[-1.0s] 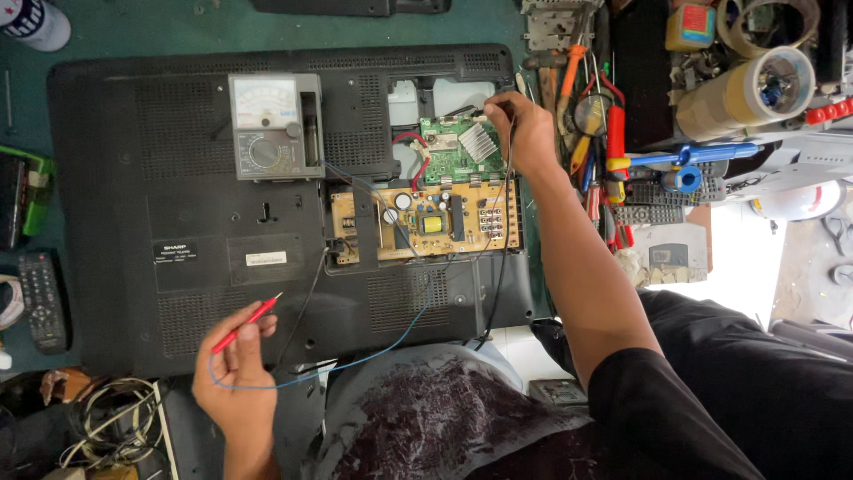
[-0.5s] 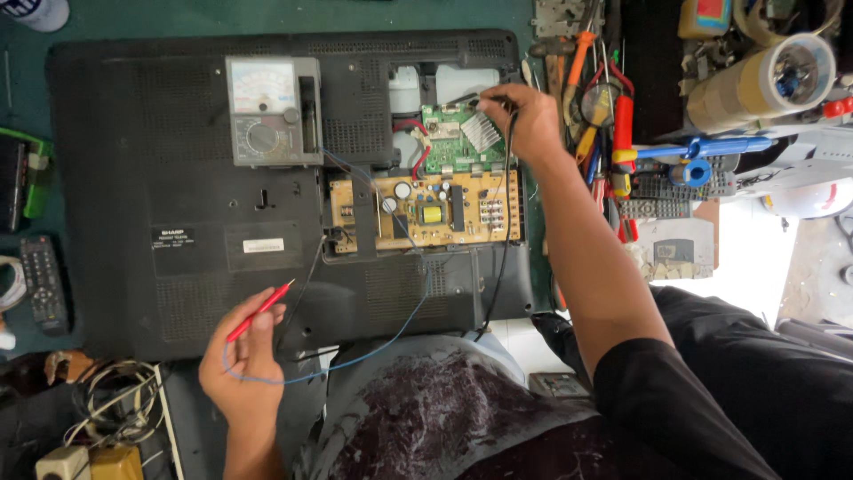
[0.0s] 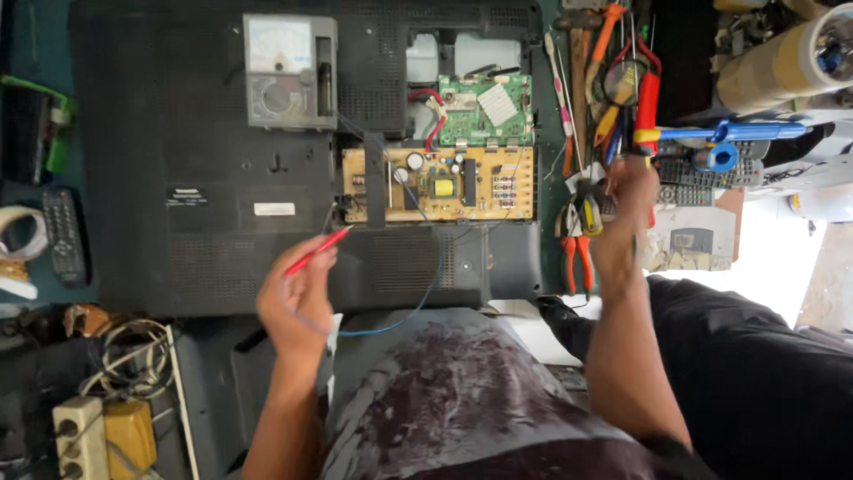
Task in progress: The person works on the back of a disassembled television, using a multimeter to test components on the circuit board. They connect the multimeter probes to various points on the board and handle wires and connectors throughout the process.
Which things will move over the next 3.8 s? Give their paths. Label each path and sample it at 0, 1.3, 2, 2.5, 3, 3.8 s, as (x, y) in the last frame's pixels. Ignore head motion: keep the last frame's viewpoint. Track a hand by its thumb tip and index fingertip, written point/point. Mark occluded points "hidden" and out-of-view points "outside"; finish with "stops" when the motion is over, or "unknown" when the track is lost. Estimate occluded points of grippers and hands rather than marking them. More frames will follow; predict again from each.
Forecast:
red multimeter probe with blue lead: (317, 251) (419, 138) (431, 144) (435, 125) stops
black power cord with plug: (586, 299) (512, 366) (511, 367) (545, 367) (545, 360) (543, 354)
left hand: (324, 253)/(322, 245) (426, 144)/(423, 139) (427, 148)/(431, 146) (426, 142)/(428, 149) (433, 146)/(432, 154) (427, 142)/(425, 159)
right hand: (625, 177)/(603, 171) (540, 380)/(547, 374) (537, 377)/(554, 382) (530, 372)/(549, 378) (524, 368)/(542, 371) (520, 366)/(537, 367)

